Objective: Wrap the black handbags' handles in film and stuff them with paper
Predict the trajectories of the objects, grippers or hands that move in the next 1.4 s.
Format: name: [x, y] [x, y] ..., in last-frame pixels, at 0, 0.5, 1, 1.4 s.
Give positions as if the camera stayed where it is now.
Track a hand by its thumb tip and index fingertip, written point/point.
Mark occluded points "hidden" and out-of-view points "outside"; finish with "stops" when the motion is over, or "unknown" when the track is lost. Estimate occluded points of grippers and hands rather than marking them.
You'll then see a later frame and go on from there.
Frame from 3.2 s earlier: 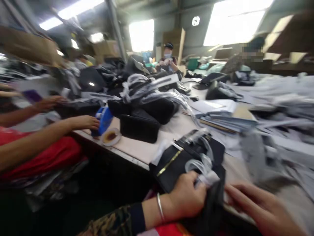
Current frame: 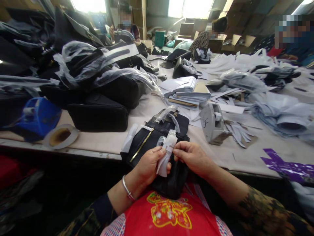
black handbag with gold zipper: [159, 152] [156, 154] [159, 158] [173, 140]
left hand: [168, 148]/[170, 152] [171, 150]/[175, 155] [120, 136]/[119, 134] [140, 131]/[138, 132]
right hand: [172, 151]/[174, 157] [173, 151]/[169, 155] [185, 164]/[184, 158] [198, 138]/[194, 135]

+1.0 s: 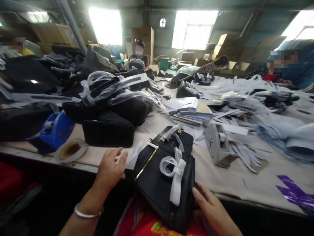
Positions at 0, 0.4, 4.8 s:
black handbag with gold zipper: [164, 178] [180, 160] [182, 147]
left hand: [129, 153]/[127, 150] [147, 149]/[145, 149] [169, 134]/[174, 134]
right hand: [193, 188]/[190, 181] [204, 159]/[200, 155] unknown

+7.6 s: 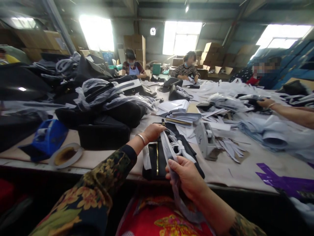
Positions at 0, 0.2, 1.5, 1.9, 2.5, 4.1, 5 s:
long film-wrapped black strap: [173, 169] [178, 166] [164, 162] [165, 164] [166, 162] [200, 163] [171, 147]
left hand: [162, 134]/[167, 132] [163, 133]/[164, 133] [162, 137]/[161, 135] [161, 138]/[160, 137] [157, 139]/[161, 138] unknown
right hand: [168, 159]/[170, 164] [174, 155]/[175, 160] [157, 132]/[155, 137] [154, 133]/[155, 135] [153, 134]/[152, 134] [197, 139]/[191, 139] [175, 108]/[171, 109]

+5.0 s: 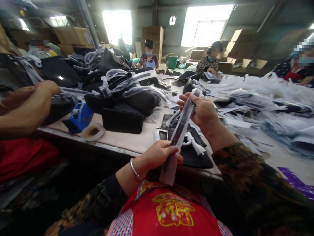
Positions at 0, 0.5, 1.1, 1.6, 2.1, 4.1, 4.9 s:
long film-wrapped black strap: [182, 130] [169, 122] [169, 119] [170, 121] [174, 117] hidden [164, 122]
left hand: [182, 146]/[179, 153] [174, 120]/[174, 125] [176, 125]/[179, 126] [174, 124]/[176, 126] [180, 124]/[178, 128] [169, 120]/[170, 131] [169, 132]/[171, 136]
right hand: [190, 94]/[185, 95] [171, 139]/[168, 149] [172, 137]/[169, 148] [168, 138]/[168, 148] [171, 139]/[176, 148] unknown

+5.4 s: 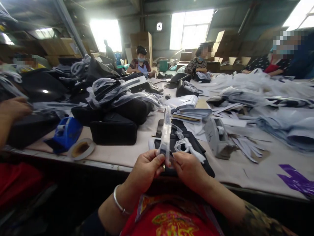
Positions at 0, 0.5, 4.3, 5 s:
left hand: [166, 155]/[166, 165] [165, 159]/[163, 161] [173, 161]/[170, 164] [168, 164]/[172, 166]
right hand: [173, 159]/[174, 167] [170, 162]/[167, 161] [167, 163]/[168, 170] [164, 162]/[161, 160]

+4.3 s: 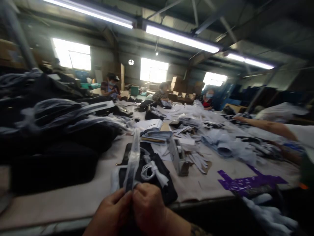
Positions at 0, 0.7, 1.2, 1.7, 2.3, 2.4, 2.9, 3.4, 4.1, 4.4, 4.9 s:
long film-wrapped black strap: [132, 167] [131, 166] [133, 168] [139, 170] [133, 170] [134, 170] [128, 173] [139, 172] [132, 178] [130, 174] [137, 174]
left hand: [137, 192]/[135, 195] [132, 197]/[137, 198] [131, 204]/[138, 203] [133, 208]/[137, 216] [132, 195]/[132, 205] [134, 194]/[133, 204] [129, 194]/[129, 202] [138, 207]/[142, 211] [135, 201]/[140, 204] [134, 181]/[131, 191] [129, 169]/[144, 155]
right hand: [131, 196]/[132, 205] [126, 195]/[124, 194] [130, 204]/[128, 206] [137, 201]/[135, 213] [134, 205]/[134, 216] [135, 203]/[134, 211] [137, 208]/[130, 205] [135, 197]/[135, 203] [135, 185]/[141, 196] [132, 189]/[137, 200] [138, 176]/[139, 185]

